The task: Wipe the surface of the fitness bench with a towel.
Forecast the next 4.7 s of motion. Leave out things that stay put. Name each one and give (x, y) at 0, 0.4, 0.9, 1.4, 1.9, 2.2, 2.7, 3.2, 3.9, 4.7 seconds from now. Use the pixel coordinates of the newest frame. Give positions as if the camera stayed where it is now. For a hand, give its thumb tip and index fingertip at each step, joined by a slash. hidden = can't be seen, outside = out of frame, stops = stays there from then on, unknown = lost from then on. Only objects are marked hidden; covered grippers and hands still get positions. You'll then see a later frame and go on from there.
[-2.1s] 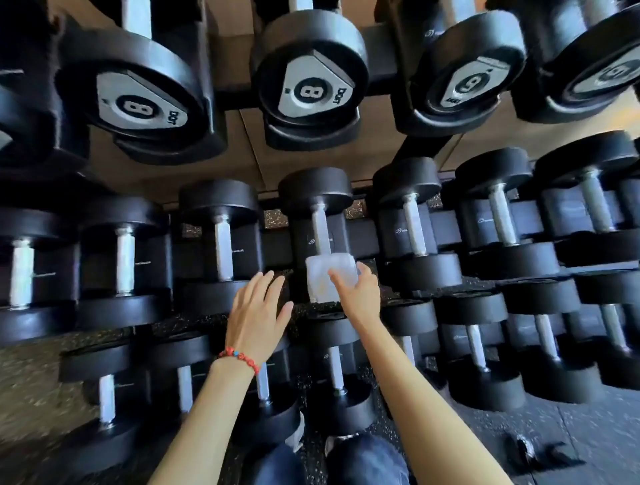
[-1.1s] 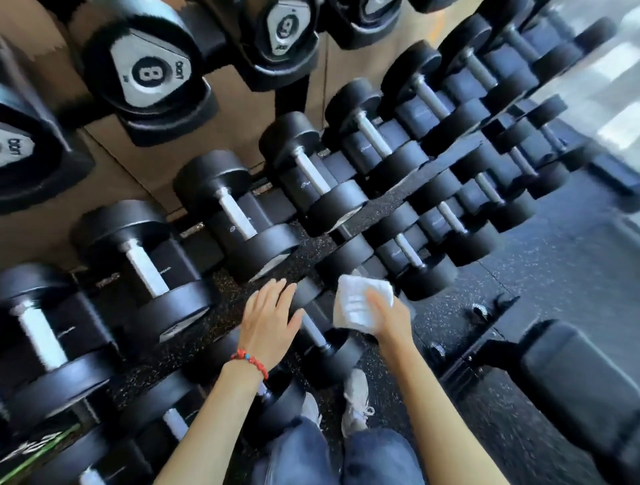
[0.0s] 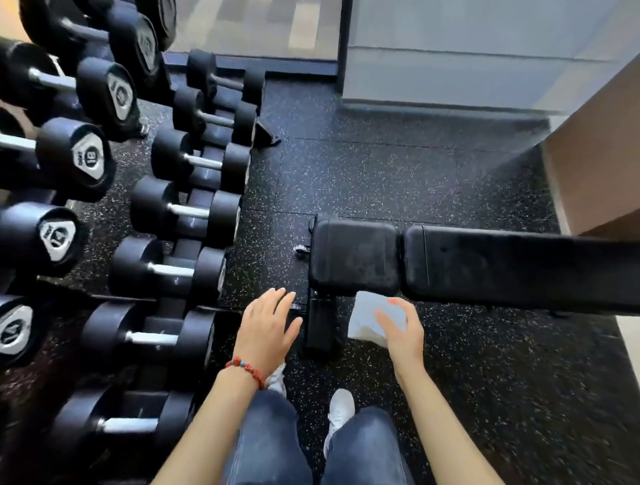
white folded towel: (373, 318) (361, 274) (353, 259) (357, 264) (353, 268) (358, 234) (374, 248) (381, 271) (394, 280) (418, 273)
left hand: (294, 325)/(288, 300) (301, 274)/(301, 252) (320, 262)/(321, 248) (332, 261)/(331, 246) (332, 259)/(331, 245) (332, 259)/(331, 244) (345, 254)/(342, 240) (349, 254)/(346, 239) (360, 255)/(358, 240) (376, 263)/(375, 246)
right hand: (376, 313)/(384, 301) (364, 271)/(374, 264) (350, 257)/(360, 249) (350, 259)/(363, 255) (346, 264)/(357, 262) (352, 230)/(363, 227) (367, 243)/(378, 238) (375, 267)/(385, 264) (387, 277)/(397, 272) (408, 268)/(424, 263)

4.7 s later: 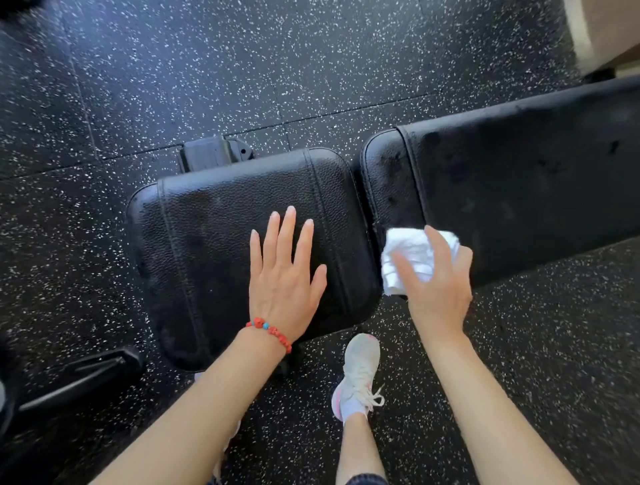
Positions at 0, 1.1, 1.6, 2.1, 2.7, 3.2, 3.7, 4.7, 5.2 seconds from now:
white folded towel: (415, 257) (453, 146) (468, 205) (507, 127) (522, 188) (545, 148) (603, 181) outside (635, 119)
left hand: (315, 261)/(302, 221) (373, 224)/(358, 189) (372, 223)/(355, 188) (423, 186)/(406, 149) (430, 184)/(417, 146) (451, 180)/(437, 142) (481, 188)/(470, 152) (521, 174)/(510, 137) (514, 168)/(502, 133)
right hand: (391, 252)/(421, 226) (439, 138)/(459, 118) (450, 200)/(467, 177) (495, 118)/(511, 104) (500, 175)/(523, 170) (529, 135)/(551, 127) (582, 167)/(602, 163) (633, 136)/outside (622, 105)/(639, 101)

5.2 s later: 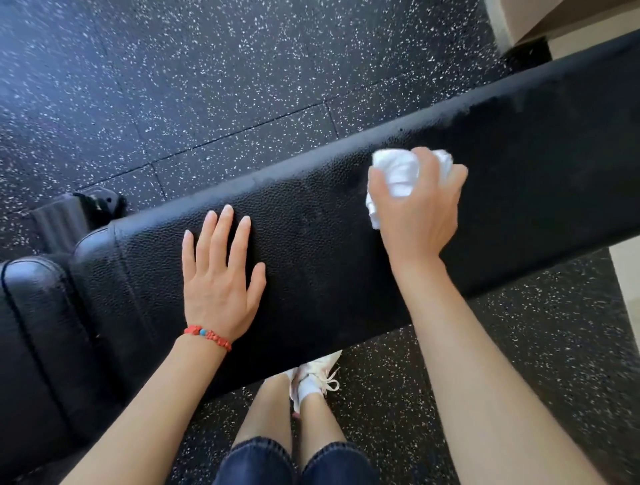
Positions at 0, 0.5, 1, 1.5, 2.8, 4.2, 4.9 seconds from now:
white folded towel: (402, 180) (382, 160) (380, 139) (439, 121) (444, 173) (557, 219) (563, 206)
left hand: (256, 255)/(239, 216) (257, 255)/(240, 216) (261, 249)/(243, 210) (299, 225)/(277, 184) (379, 201)/(361, 161) (453, 254)/(430, 218) (489, 214)/(466, 180)
right hand: (375, 169)/(411, 155) (350, 150)/(391, 135) (350, 127)/(388, 114) (411, 111)/(444, 95) (430, 176)/(449, 150) (529, 219)/(549, 195) (551, 206)/(560, 181)

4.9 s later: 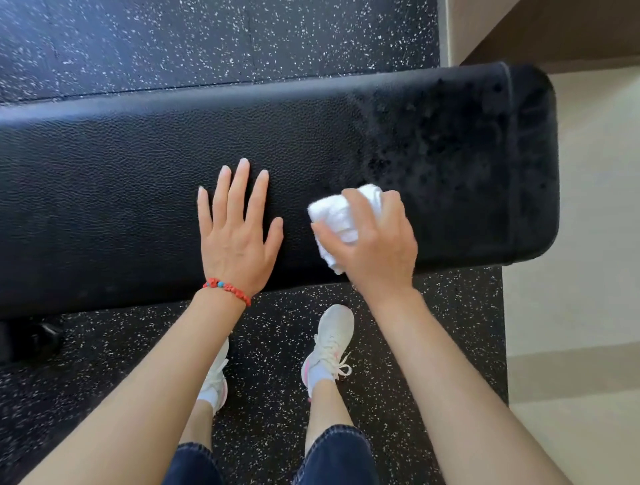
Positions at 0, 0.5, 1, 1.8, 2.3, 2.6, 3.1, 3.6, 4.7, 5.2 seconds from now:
white folded towel: (341, 221) (335, 193) (356, 158) (441, 96) (491, 153) (482, 203) (527, 79) (534, 217) outside hidden
left hand: (275, 212)/(258, 172) (271, 200)/(254, 160) (284, 165)/(267, 125) (322, 147)/(302, 106) (394, 161)/(379, 116) (393, 160)/(377, 116) (436, 172)/(424, 129) (441, 176)/(423, 135) outside unknown
right hand: (322, 216)/(350, 196) (319, 188)/(346, 169) (338, 151)/(366, 135) (413, 85)/(443, 76) (467, 147)/(493, 132) (460, 194)/(482, 182) (511, 60)/(530, 59) (508, 215)/(533, 196) outside unknown

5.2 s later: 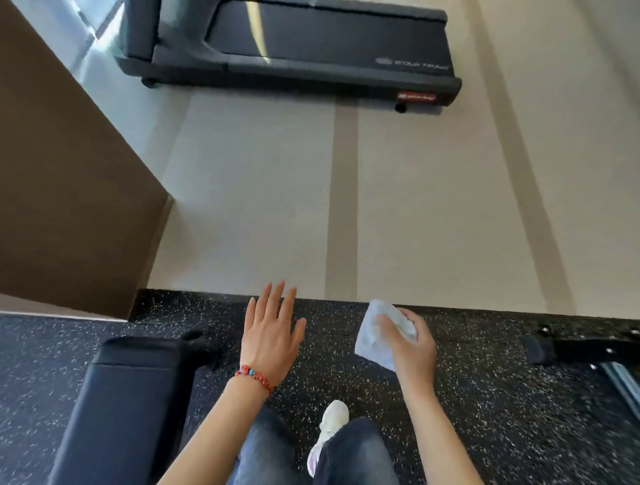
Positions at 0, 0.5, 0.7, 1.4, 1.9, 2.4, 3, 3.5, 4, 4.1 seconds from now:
white folded towel: (381, 333) (539, 334) (581, 331) outside outside outside outside outside outside outside
left hand: (302, 315)/(292, 285) (466, 288)/(464, 258) (517, 268)/(518, 241) outside outside outside outside outside outside outside
right hand: (380, 314)/(393, 309) (546, 318)/(558, 318) (589, 321)/(606, 323) outside outside outside outside outside outside outside

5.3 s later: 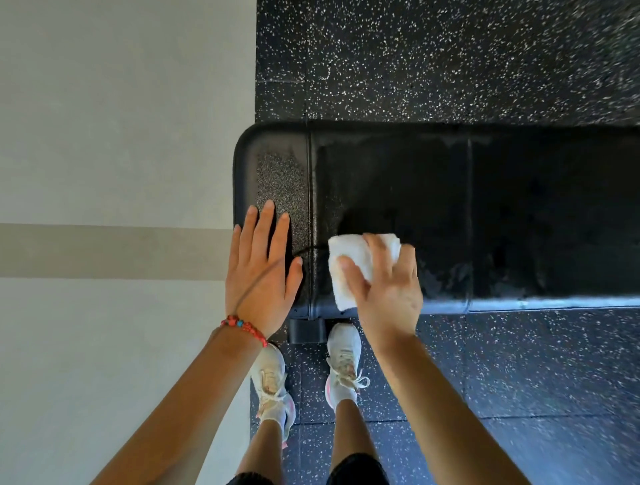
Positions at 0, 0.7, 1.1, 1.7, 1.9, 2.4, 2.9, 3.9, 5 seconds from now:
white folded towel: (358, 265) (443, 142) (349, 181) (388, 242) (470, 257) (373, 291) (501, 277) (488, 147) (595, 154)
left hand: (295, 253)/(280, 215) (309, 237)/(295, 197) (310, 236)/(294, 198) (311, 242)/(298, 205) (329, 261)/(322, 223) (313, 257)/(305, 224) (424, 258)/(409, 221) (433, 241)/(414, 209) (454, 191)/(444, 152)
right hand: (345, 255)/(366, 244) (437, 126)/(461, 114) (340, 172)/(358, 156) (383, 236)/(403, 225) (464, 248)/(485, 239) (366, 284)/(389, 266) (494, 263)/(500, 250) (489, 129)/(502, 114) (579, 141)/(599, 139)

